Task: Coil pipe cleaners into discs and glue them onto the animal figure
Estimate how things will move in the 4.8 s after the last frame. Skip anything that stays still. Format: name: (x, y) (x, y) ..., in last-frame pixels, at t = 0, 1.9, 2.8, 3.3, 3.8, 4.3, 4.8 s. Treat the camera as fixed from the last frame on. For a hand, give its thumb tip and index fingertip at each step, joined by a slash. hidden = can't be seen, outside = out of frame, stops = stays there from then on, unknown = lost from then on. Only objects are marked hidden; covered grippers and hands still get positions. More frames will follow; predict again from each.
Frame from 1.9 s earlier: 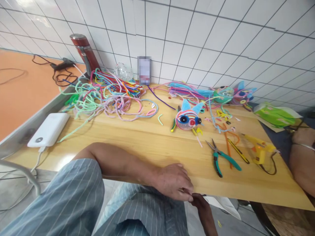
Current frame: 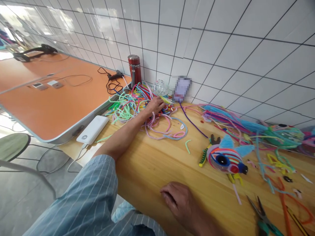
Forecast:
small black coiled disc: hidden hidden hidden hidden (260, 149) (267, 191) (251, 179)
left hand: (164, 104)/(164, 107) (205, 119)/(204, 120) (203, 126)/(204, 126) (203, 128)/(203, 130) (204, 128)/(203, 130) (206, 129)/(205, 129) (207, 125)/(204, 126)
right hand: (163, 192)/(161, 197) (160, 192)/(158, 194) (270, 194)/(262, 188) (248, 151)/(241, 149) (266, 151)/(262, 153) (272, 188)/(272, 195) (258, 180)/(253, 185)

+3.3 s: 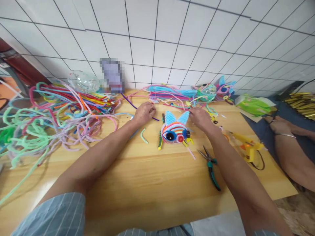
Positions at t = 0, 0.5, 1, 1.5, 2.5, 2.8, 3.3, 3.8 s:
small black coiled disc: hidden (197, 109) (206, 139) (197, 136) (199, 125) stops
left hand: (154, 111)/(155, 113) (154, 111)/(155, 113) (155, 111)/(155, 112) (154, 107)/(153, 109) (169, 104)/(170, 105) (167, 99)/(167, 101) (149, 101)/(145, 104) (113, 103)/(114, 105)
right hand: (191, 115)/(187, 115) (199, 110)/(198, 113) (205, 139)/(207, 143) (198, 136)/(197, 141) (202, 132)/(199, 132) (202, 131)/(200, 132) (211, 134)/(206, 136) unknown

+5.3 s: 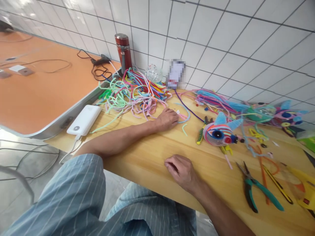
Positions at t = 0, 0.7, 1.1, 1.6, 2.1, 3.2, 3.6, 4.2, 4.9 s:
yellow pipe cleaner: hidden hidden hidden hidden hidden (160, 91) (162, 94) (171, 130) (208, 160)
left hand: (179, 122)/(177, 123) (159, 96)/(159, 99) (157, 97)/(161, 92) (157, 98)/(160, 97) (158, 99)/(161, 97) (157, 99)/(160, 98) (157, 98)/(159, 99) (156, 98)/(159, 96) (161, 79)/(161, 82)
right hand: (168, 162)/(166, 166) (170, 161)/(168, 166) (170, 160)/(167, 165) (172, 135)/(169, 137) (166, 96)/(165, 96) (167, 95)/(164, 95) (167, 98)/(164, 98) (190, 151)/(189, 157) (243, 210)/(245, 216)

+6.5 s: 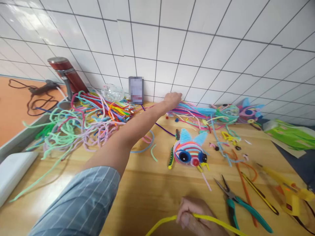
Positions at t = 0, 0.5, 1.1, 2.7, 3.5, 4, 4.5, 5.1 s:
yellow pipe cleaner: (196, 216) (196, 215) (181, 205) (203, 217) outside (187, 235) (196, 235) (194, 234)
thin yellow pipe cleaner: hidden (179, 95) (172, 82) (137, 123) stops
left hand: (180, 99)/(180, 98) (170, 91)/(169, 91) (153, 74)/(156, 76) (198, 233)/outside (182, 229)/outside outside outside/(177, 228) (177, 230)/(176, 231)
right hand: (180, 214)/(180, 229) (180, 213)/(179, 222) (178, 205)/(181, 209) outside outside outside/(190, 231) outside outside

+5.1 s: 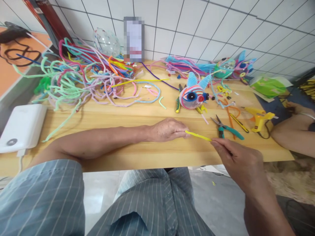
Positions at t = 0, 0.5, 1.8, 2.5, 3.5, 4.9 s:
yellow pipe cleaner: (201, 136) (201, 138) (195, 143) (200, 134) (189, 129) (188, 118)
left hand: (190, 137)/(187, 141) (191, 131)/(181, 136) (194, 137)/(184, 145) (198, 124)/(184, 130) (191, 134)/(181, 133) (187, 116)/(181, 119)
right hand: (214, 143)/(210, 142) (210, 145)/(206, 145) (197, 145)/(191, 150) (207, 135)/(202, 138) (194, 127)/(190, 129) (192, 121)/(191, 122)

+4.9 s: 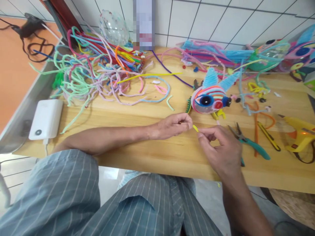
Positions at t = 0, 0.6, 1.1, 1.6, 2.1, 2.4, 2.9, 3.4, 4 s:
yellow pipe cleaner: (196, 128) (197, 133) (195, 133) (189, 153) (206, 163) (205, 163) (199, 162) (195, 128) (186, 153)
left hand: (195, 127)/(188, 128) (198, 131)/(191, 128) (193, 132)/(185, 132) (196, 116)/(185, 122) (189, 130)/(185, 132) (190, 130)/(186, 134) (191, 126)/(187, 131) (190, 126)/(188, 128) (188, 117)/(184, 119)
right hand: (201, 133)/(199, 134) (201, 136)/(198, 136) (200, 135)/(197, 136) (190, 130)/(190, 129) (198, 135)/(195, 135) (197, 135)/(195, 134) (196, 133)/(194, 131) (200, 131)/(197, 131) (188, 125)/(189, 124)

